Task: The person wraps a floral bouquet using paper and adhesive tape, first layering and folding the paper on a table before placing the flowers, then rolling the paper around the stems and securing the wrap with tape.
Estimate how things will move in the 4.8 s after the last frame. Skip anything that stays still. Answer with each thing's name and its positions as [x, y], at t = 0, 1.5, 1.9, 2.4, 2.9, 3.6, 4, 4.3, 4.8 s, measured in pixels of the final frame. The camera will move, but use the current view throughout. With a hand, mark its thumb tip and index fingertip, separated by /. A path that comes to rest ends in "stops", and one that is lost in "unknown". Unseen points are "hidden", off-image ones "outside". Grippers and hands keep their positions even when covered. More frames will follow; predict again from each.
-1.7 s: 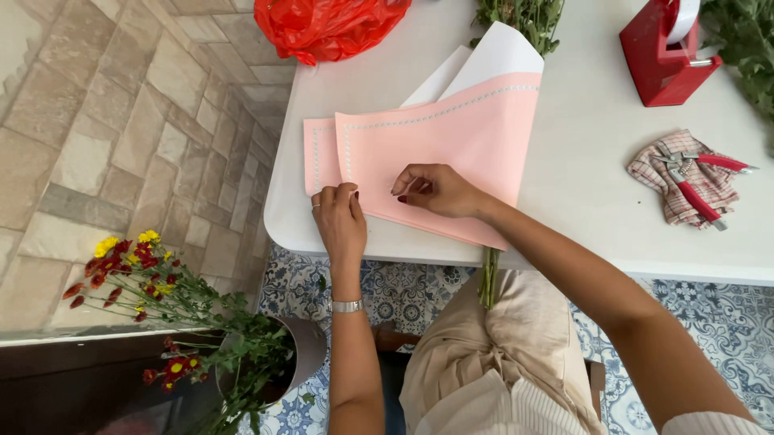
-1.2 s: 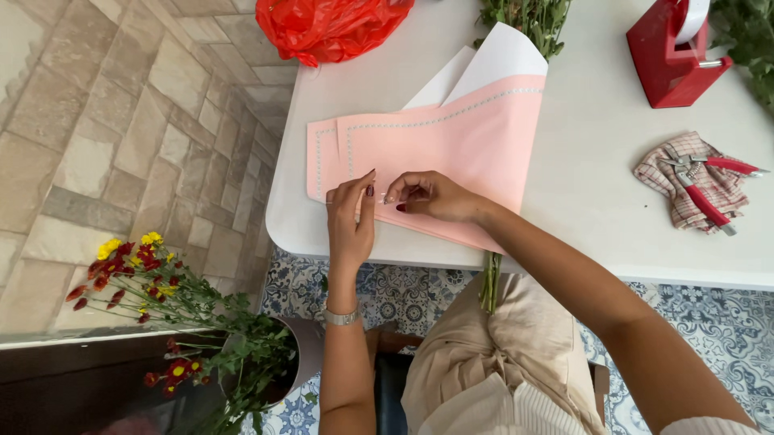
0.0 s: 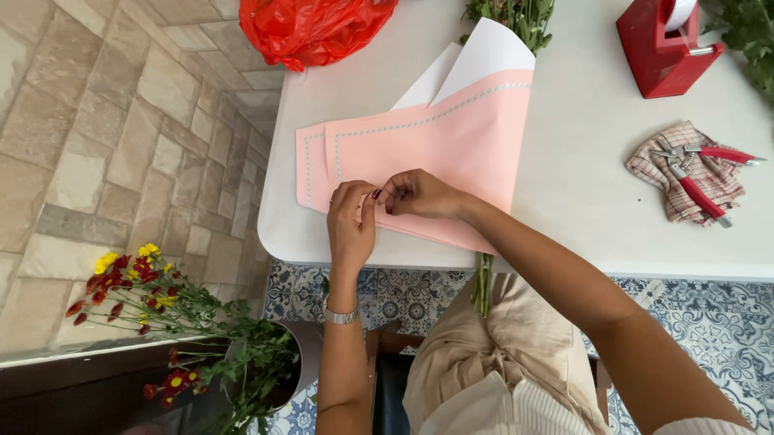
piece of clear tape: [375, 196] [371, 184] [372, 191] [351, 194] [344, 194] [341, 192] stops
left hand: [371, 193]/[379, 194] [364, 194]/[366, 189] [360, 194]/[359, 191] [334, 195]/[341, 196] [330, 196]/[334, 197] [333, 192]/[327, 196] [336, 194]/[322, 200] [334, 192]/[322, 202] [328, 194]/[307, 204]
right hand: [391, 213]/[381, 205] [396, 181]/[379, 175] [385, 191]/[381, 185] [363, 194]/[364, 195] [358, 194]/[362, 196] [349, 190]/[358, 186] [347, 190]/[361, 188] [348, 189]/[364, 182] [350, 191]/[366, 182]

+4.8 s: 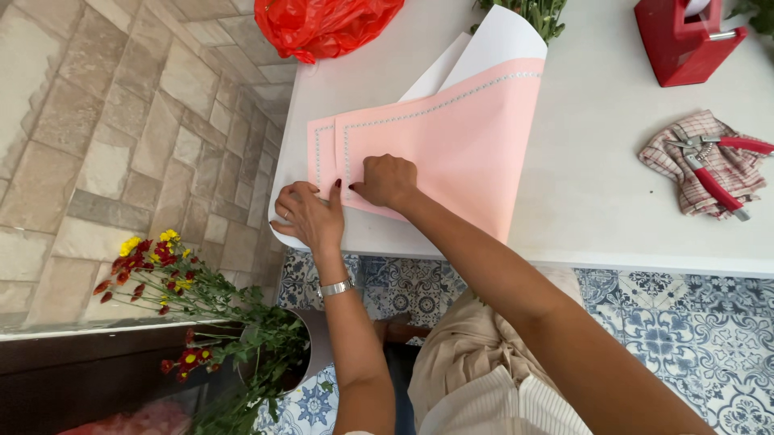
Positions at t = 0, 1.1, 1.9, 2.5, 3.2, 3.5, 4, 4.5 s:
pink and white wrapping paper: [450, 133] [449, 142] [455, 138] [469, 122] [570, 101] [562, 106] [537, 101] [536, 106]
bouquet of yellow, red and white flowers: [532, 10] [532, 10] [532, 10] [532, 10] [532, 10] outside outside outside
left hand: [336, 186]/[315, 195] [379, 214]/[331, 196] [434, 201]/[401, 194] [447, 184]/[438, 161] [546, 192]/[501, 145] [529, 196]/[484, 159] [533, 198]/[506, 179] [527, 181]/[523, 194]
right hand: [357, 183]/[374, 175] [467, 219]/[455, 199] [498, 260]/[485, 196] [483, 247]/[495, 192] [540, 205]/[533, 196] [554, 189]/[554, 179] [576, 115]/[566, 124] [639, 75]/[601, 87]

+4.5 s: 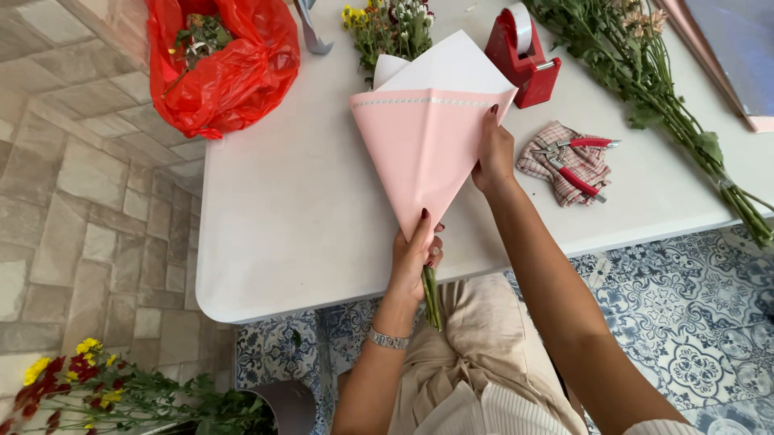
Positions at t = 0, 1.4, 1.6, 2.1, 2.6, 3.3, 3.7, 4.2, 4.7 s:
pink and white wrapping paper: [426, 143] [406, 141] [403, 141] [412, 146] [426, 163] [431, 161] [441, 168] [441, 165] [446, 150]
bouquet of yellow, red and white flowers: [391, 30] [389, 30] [389, 30] [391, 31] [393, 37] [394, 42] [398, 40] [401, 36] [406, 29]
left hand: [428, 210]/[430, 221] [402, 215]/[427, 222] [404, 215]/[425, 222] [412, 215]/[449, 224] [451, 220]/[459, 221] [445, 200]/[434, 199] [427, 142]/[421, 147] [411, 135]/[417, 142] [460, 177]/[414, 141]
right hand: [493, 107]/[470, 119] [433, 148]/[448, 150] [426, 149]/[434, 144] [424, 156]/[423, 157] [426, 152]/[430, 151] [444, 216]/[458, 185] [462, 233]/[454, 233] [454, 235]/[447, 229] [474, 233]/[448, 231]

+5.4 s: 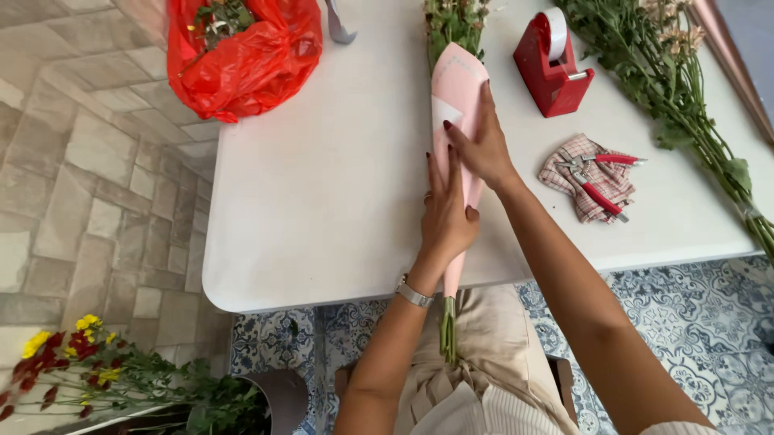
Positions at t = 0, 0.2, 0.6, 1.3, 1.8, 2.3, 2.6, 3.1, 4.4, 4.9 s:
pink and white wrapping paper: [461, 163] [464, 156] [466, 156] [458, 158] [455, 169] [464, 162] [467, 155] [482, 149] [511, 146] [511, 148]
bouquet of yellow, red and white flowers: [456, 22] [461, 22] [465, 26] [459, 21] [444, 31] [446, 32] [445, 39] [450, 38] [439, 21] [438, 22]
left hand: [469, 208]/[453, 149] [479, 216]/[463, 155] [485, 214]/[474, 159] [470, 201]/[447, 160] [478, 229]/[447, 175] [468, 210]/[452, 165] [475, 198]/[453, 153] [496, 190]/[475, 146] [525, 162]/[541, 138] [517, 138]/[528, 126]
right hand: [450, 124]/[488, 81] [464, 116]/[515, 82] [479, 122]/[505, 76] [465, 127]/[467, 138] [451, 137]/[463, 121] [471, 241]/[490, 199] [450, 257]/[496, 202] [472, 243]/[523, 184] [532, 228]/[537, 183] [500, 205]/[510, 160]

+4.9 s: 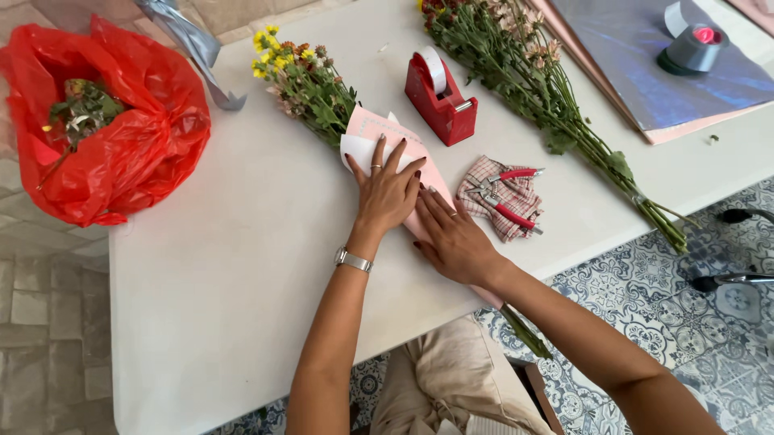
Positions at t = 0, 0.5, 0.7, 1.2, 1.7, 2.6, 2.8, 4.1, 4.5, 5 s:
pink and white wrapping paper: [414, 187] [412, 194] [415, 200] [413, 201] stops
bouquet of yellow, red and white flowers: [307, 85] [298, 93] [297, 96] [295, 91] [291, 93] stops
piece of clear tape: hidden hidden hidden hidden hidden [471, 130] [465, 117] [471, 90] [468, 119] [470, 142]
left hand: [416, 178]/[425, 162] [412, 172]/[418, 159] [409, 173]/[417, 160] [404, 171]/[416, 158] stops
right hand: [419, 245]/[415, 200] [417, 261]/[404, 215] [428, 279]/[413, 239] [464, 82]/[484, 94] [454, 88]/[460, 94] [465, 116]/[471, 122] [466, 118]/[471, 130] [473, 81]/[486, 93] [467, 120]/[470, 130] [469, 141]/[473, 152]

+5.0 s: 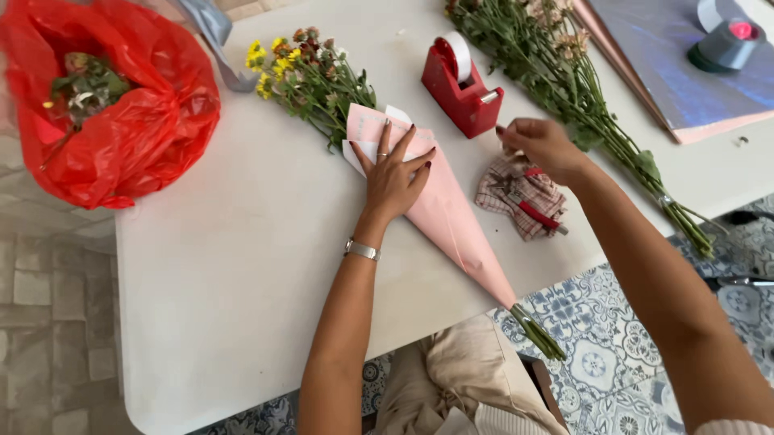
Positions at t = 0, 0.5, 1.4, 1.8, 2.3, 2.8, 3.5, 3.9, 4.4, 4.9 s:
piece of clear tape: [501, 137] [437, 205] [454, 202] hidden hidden hidden hidden hidden hidden hidden
piece of clear tape: hidden hidden hidden hidden hidden [473, 79] [488, 96] [492, 103] [489, 122] [444, 223]
right hand: [500, 135]/[503, 147] [437, 205]/[444, 211] [465, 199]/[466, 178] [433, 270]/[433, 212] [494, 66]/[497, 76] [472, 73]/[489, 84] [489, 92]/[496, 100] [494, 99]/[493, 110] [486, 116]/[493, 121] [452, 224]/[443, 218]

